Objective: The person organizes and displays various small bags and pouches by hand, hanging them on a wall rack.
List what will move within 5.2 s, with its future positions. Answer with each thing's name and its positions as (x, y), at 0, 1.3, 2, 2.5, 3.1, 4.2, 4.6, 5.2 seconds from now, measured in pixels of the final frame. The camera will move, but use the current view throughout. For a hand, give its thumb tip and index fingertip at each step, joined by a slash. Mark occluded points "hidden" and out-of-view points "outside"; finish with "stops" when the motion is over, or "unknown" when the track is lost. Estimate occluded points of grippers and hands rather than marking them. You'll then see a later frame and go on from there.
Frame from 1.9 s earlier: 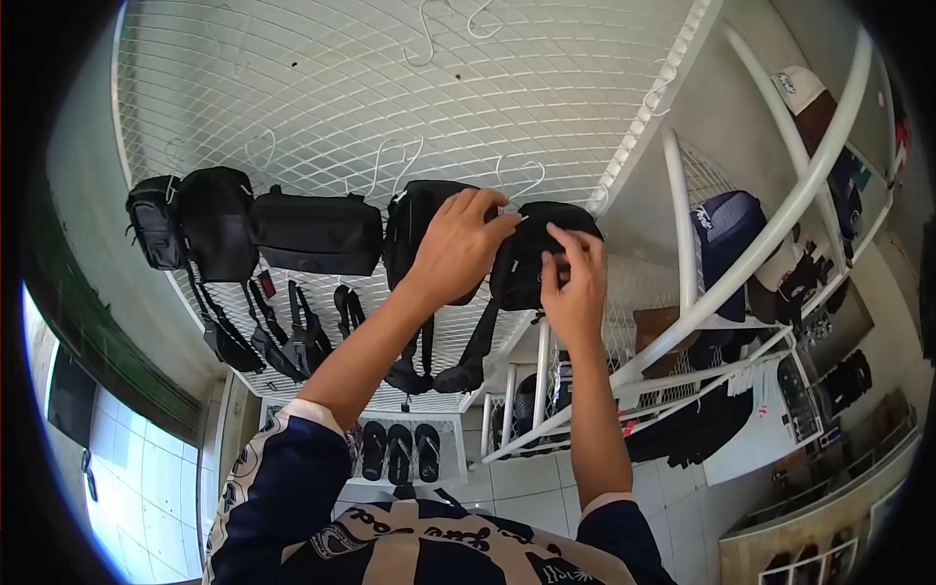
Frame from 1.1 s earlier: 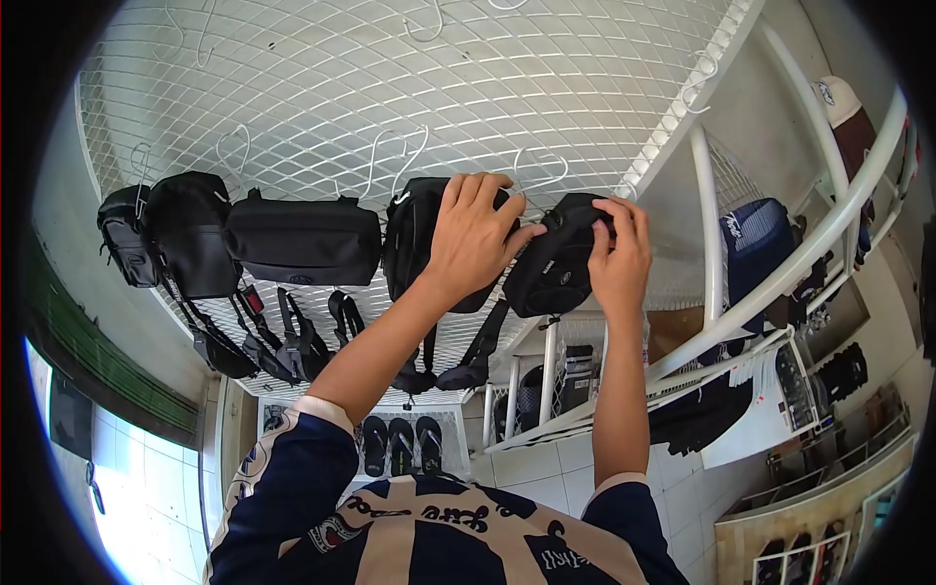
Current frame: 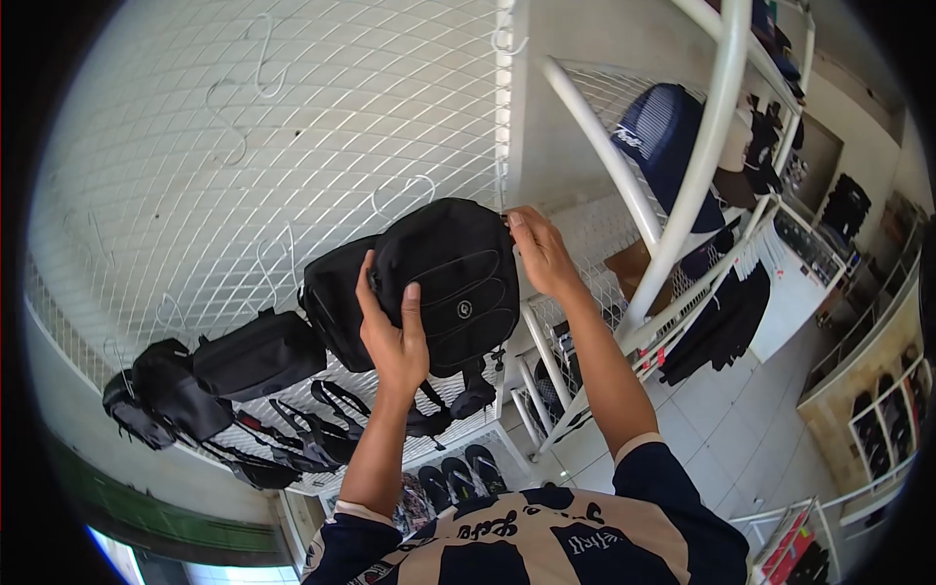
black pouch with curved stitching: (446, 285) (582, 413) outside hidden hidden outside stops
left hand: (410, 285)/(370, 252) (542, 413)/(514, 385) outside unknown
right hand: (516, 216)/(505, 223) (608, 461)/(644, 417) unknown

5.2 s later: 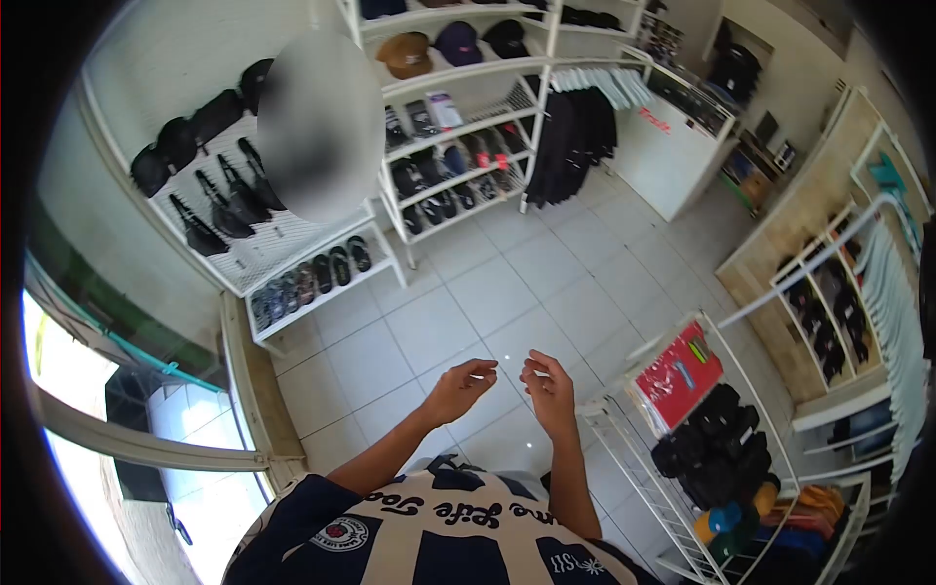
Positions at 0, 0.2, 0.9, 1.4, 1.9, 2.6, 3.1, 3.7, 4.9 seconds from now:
black flap pouch with round logo: (259, 86) (259, 86) (259, 86) (259, 86) (259, 86) (257, 78) (252, 77) (273, 71) (306, 116)
left hand: (492, 380)/(493, 366) (395, 357)/(397, 342) (286, 220)/(287, 218) (260, 136)/(260, 132) (245, 80)/(242, 71) (241, 70)/(241, 67) (238, 71)/(238, 68) (238, 87)/(244, 75) (298, 137)/(307, 127)
right hand: (526, 371)/(531, 354) (417, 347)/(414, 327) (310, 186)/(309, 183) (283, 114)/(283, 112) (280, 69)/(281, 64) (276, 61)/(282, 56) (268, 68)/(278, 55) (290, 63)/(298, 58) (329, 133)/(348, 126)

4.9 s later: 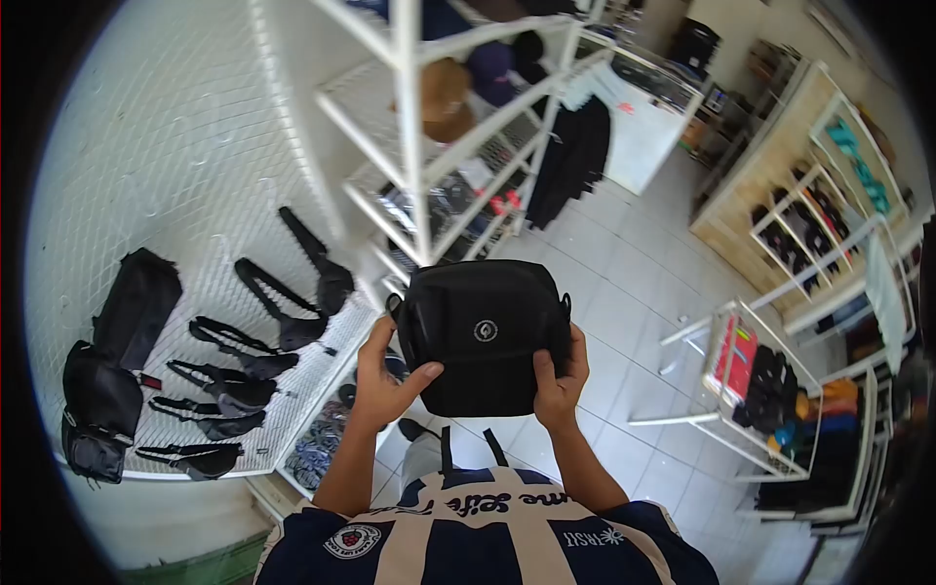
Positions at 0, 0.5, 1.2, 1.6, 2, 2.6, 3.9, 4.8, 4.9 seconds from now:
black flap pouch with round logo: (483, 338) (736, 478) (794, 432) (799, 437) (797, 416) (768, 400) (812, 481) hidden hidden
left hand: (436, 364)/(412, 320) (709, 472)/(704, 446) (774, 426)/(767, 417) (785, 444)/(777, 424) (777, 429)/(767, 410) (741, 421)/(739, 403) (673, 565)/(659, 558) (420, 574)/(387, 561) (378, 557)/(343, 540)
right hand: (538, 349)/(549, 318) (739, 489)/(743, 482) (776, 458)/(775, 461) (777, 464)/(771, 468) (778, 442)/(773, 445) (745, 427)/(746, 424) (686, 549)/(675, 541) (428, 484)/(405, 469) (384, 458)/(363, 441)

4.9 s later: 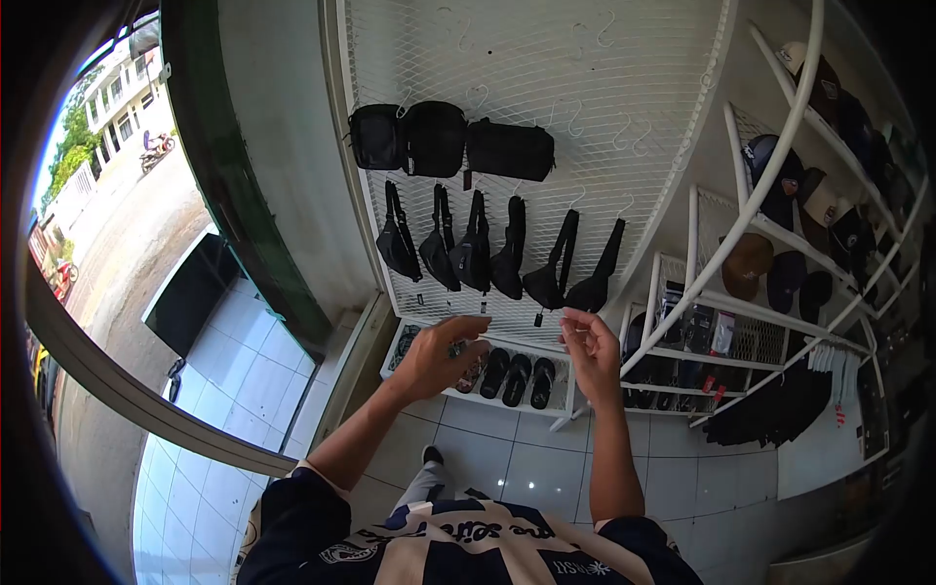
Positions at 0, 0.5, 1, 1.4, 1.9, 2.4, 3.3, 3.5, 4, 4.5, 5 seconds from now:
long rectangular black pouch: (509, 151) (509, 151) (514, 149) (517, 144) (523, 141) (513, 149) (517, 141) (518, 134) (556, 178) (623, 305) outside
left hand: (483, 347)/(485, 320) (507, 176)/(510, 152) (522, 161)/(523, 116) (523, 152)/(517, 119) (526, 147)/(523, 115) (511, 157)/(516, 122) (483, 107)/(480, 104) (481, 106)/(479, 103) (488, 122)/(484, 111) (584, 280)/(620, 253) outside
right hand: (564, 329)/(564, 315) (550, 168)/(550, 158) (548, 131)/(546, 124) (539, 127)/(549, 128) (550, 145)/(567, 136) (521, 164)/(545, 136) (536, 140)/(557, 120) (538, 133)/(559, 113) (578, 178)/(613, 168) (646, 343)/(691, 341) outside

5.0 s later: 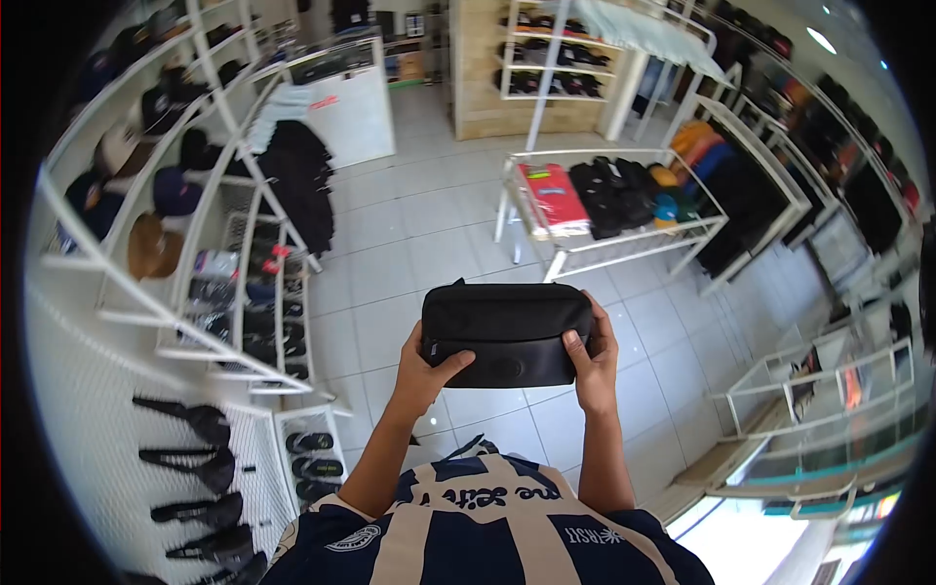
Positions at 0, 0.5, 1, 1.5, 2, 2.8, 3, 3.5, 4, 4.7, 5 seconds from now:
long rectangular black pouch: (506, 335) (589, 234) (631, 194) (639, 192) (626, 195) (625, 198) (625, 198) (625, 198) hidden hidden hidden
left hand: (476, 355)/(456, 320) (563, 239)/(563, 244) (611, 212)/(590, 206) (636, 207)/(619, 209) (632, 207)/(614, 212) (628, 203)/(613, 207) (613, 210)/(600, 211) (562, 331)/(538, 339) (484, 528)/(464, 537) outside unknown
right hand: (565, 328)/(586, 292) (604, 268)/(622, 269) (627, 211)/(641, 217) (651, 204)/(656, 206) (639, 206)/(639, 201) (637, 206)/(638, 201) (629, 208)/(627, 206) (553, 290)/(539, 289) (446, 478)/(430, 484) (214, 582)/(210, 584) (168, 583)/(164, 583)

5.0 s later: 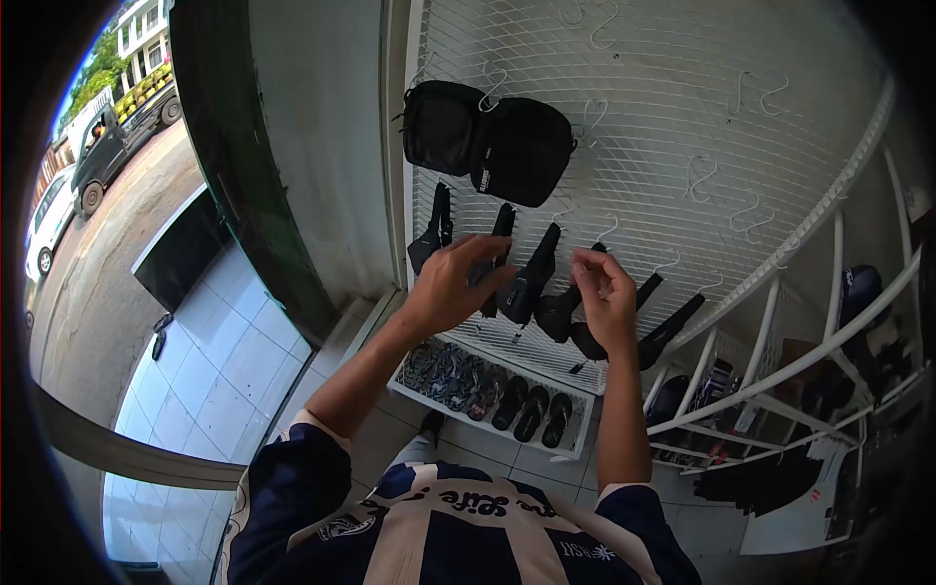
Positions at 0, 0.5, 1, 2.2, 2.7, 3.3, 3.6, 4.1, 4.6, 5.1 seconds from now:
rounded black pouch with white label: (522, 151) (526, 148) (534, 138) (573, 139) (607, 231) outside outside hidden hidden outside
left hand: (510, 273)/(508, 244) (531, 116)/(534, 95) (513, 93)/(517, 83) (521, 141)/(508, 89) (559, 190)/(556, 140) outside outside unknown
right hand: (576, 267)/(574, 252) (578, 150)/(578, 137) (580, 151)/(591, 144) (590, 145)/(606, 147) (630, 240)/(655, 243) outside unknown

